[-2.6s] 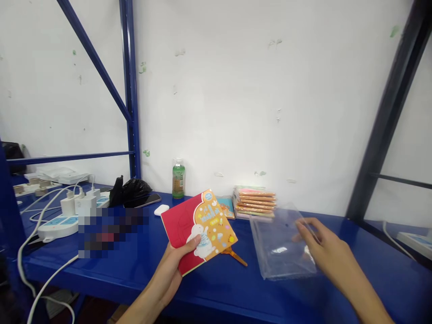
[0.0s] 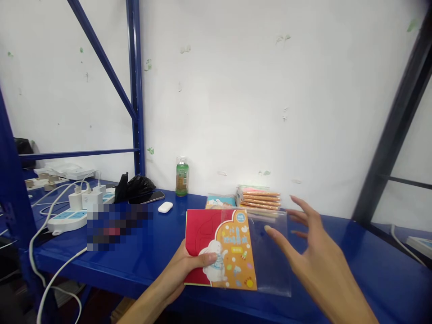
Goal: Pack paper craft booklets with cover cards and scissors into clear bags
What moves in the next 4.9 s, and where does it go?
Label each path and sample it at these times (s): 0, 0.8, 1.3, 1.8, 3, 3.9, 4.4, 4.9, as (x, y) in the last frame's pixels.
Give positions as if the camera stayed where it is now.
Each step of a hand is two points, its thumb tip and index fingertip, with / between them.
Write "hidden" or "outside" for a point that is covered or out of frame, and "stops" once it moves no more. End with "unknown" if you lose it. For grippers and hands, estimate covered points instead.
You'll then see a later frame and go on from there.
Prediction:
red booklet with cover card: (219, 248) (229, 274) (224, 229) (220, 233) (230, 236) (196, 230) (204, 231) (212, 237)
clear plastic bag: (260, 252) (244, 261) (240, 251) (233, 245) (230, 233) (196, 228) (204, 229) (212, 234)
orange scissors: hidden hidden (227, 239) hidden hidden hidden (248, 219) (243, 219)
left hand: (221, 254)/(218, 231) (223, 295)/(234, 263) (206, 239)/(204, 216) (206, 237)/(201, 214) (204, 230)/(203, 212) (184, 214)/(180, 206) (194, 220)/(188, 211) (202, 229)/(199, 213)
right hand: (271, 227)/(287, 201) (250, 272)/(254, 277) (255, 229)/(249, 233) (243, 233)/(235, 219) (245, 224)/(239, 213) (236, 246)/(235, 248) (252, 228)/(254, 234) (258, 227)/(253, 223)

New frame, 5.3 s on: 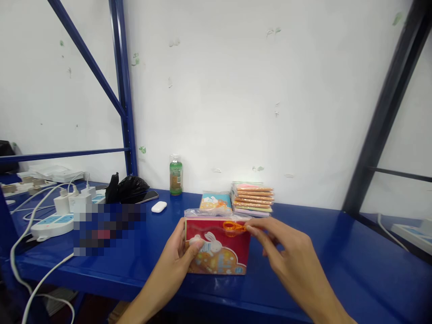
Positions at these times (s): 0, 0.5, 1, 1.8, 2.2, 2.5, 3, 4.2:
red booklet with cover card: (217, 247) (216, 246) (214, 247) (215, 254) stops
clear plastic bag: (217, 243) (216, 242) (214, 243) (215, 251) stops
orange scissors: (238, 228) (238, 228) (212, 259) (210, 265) (210, 264) (210, 265) (210, 264) (213, 268)
left hand: (205, 234)/(204, 215) (204, 241)/(200, 213) (203, 243)/(198, 214) (193, 229)/(191, 221) (191, 229)/(191, 224) (190, 228)/(190, 224) (187, 230)/(187, 224) (191, 236)/(189, 229)
right hand: (253, 229)/(246, 227) (251, 229)/(244, 228) (235, 238)/(223, 232) (248, 228)/(242, 229) (251, 230)/(245, 236) (253, 229)/(247, 237) (251, 232)/(247, 240) (255, 226)/(249, 241)

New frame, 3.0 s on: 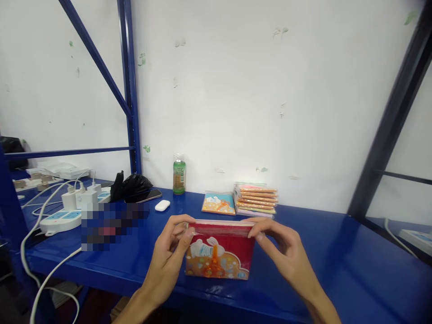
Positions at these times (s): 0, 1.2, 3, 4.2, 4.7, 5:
red booklet with cover card: (219, 253) (220, 256) (219, 200) stops
clear plastic bag: (219, 251) (220, 254) (219, 200) stops
orange scissors: (215, 264) (217, 267) (215, 202) stops
green booklet: hidden hidden (270, 186) (287, 208) (267, 240) (250, 245)
rabbit cover card: hidden hidden hidden (278, 214) (270, 245) (256, 249)
pink scissors: hidden hidden hidden (271, 211) (263, 241) (252, 247)
clear plastic bag: hidden hidden (270, 186) (285, 209) (264, 242) (252, 247)
left hand: (192, 228)/(192, 223) (196, 234)/(194, 228) (214, 180)/(212, 179) (269, 233)/(277, 223) (230, 230)/(225, 244) (225, 236)/(212, 244)
right hand: (256, 233)/(252, 240) (261, 227)/(254, 241) (307, 219)/(299, 236) (281, 211)/(273, 213) (268, 215)/(256, 224) (262, 221)/(251, 229)

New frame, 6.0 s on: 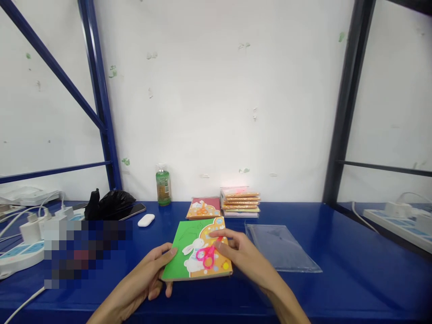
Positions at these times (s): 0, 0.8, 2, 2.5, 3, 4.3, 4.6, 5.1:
green booklet: (196, 249) (199, 254) (145, 239) stops
rabbit cover card: (209, 251) (219, 250) (223, 256) stops
pink booklet: (240, 192) (240, 192) (240, 192) (234, 194) (240, 203) (212, 243) (206, 249) (192, 248)
rabbit cover card: (246, 192) (246, 192) hidden (238, 195) (242, 206) (225, 244) (219, 250) (207, 250)
pink scissors: (242, 191) (242, 191) hidden hidden (245, 201) (211, 236) (208, 242) (208, 244)
clear plastic bag: (240, 192) (240, 192) (240, 192) (234, 194) (238, 202) (207, 246) (208, 251) (272, 226)
left hand: (182, 246)/(178, 251) (190, 252)/(191, 255) (146, 225)/(150, 228) (160, 235)/(164, 243) (172, 237)/(183, 244) (182, 241)/(187, 251) (188, 247)/(192, 252) (181, 241)/(184, 242)
right hand: (214, 243)/(210, 234) (224, 233)/(221, 233) (241, 201)/(235, 193) (250, 202)/(240, 193) (264, 213)/(257, 208) (225, 225)/(220, 227) (227, 225)/(222, 229) (289, 216)/(287, 215)

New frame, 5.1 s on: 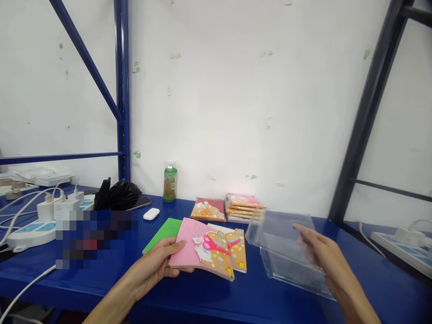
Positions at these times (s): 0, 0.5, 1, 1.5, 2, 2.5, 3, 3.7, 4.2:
pink booklet: (199, 247) (196, 240) (191, 235) (182, 236) (181, 252) (180, 255) (183, 255) stops
rabbit cover card: (215, 251) (215, 243) (241, 230) (238, 237) stops
pink scissors: (214, 245) (238, 248) (237, 252) (236, 256) stops
clear plastic bag: (282, 236) (298, 257) stops
left hand: (190, 238)/(191, 240) (186, 238)/(190, 236) (183, 237)/(185, 228) (174, 231)/(176, 229) (173, 243)/(173, 238) (168, 236)/(168, 239) (166, 234)/(167, 235) (166, 237)/(162, 236) (166, 238)/(161, 236)
right hand: (299, 228)/(295, 226) (242, 230)/(239, 252) (251, 226)/(258, 250) (261, 228)/(272, 255) (258, 227)/(269, 251) (258, 229)/(265, 251) stops

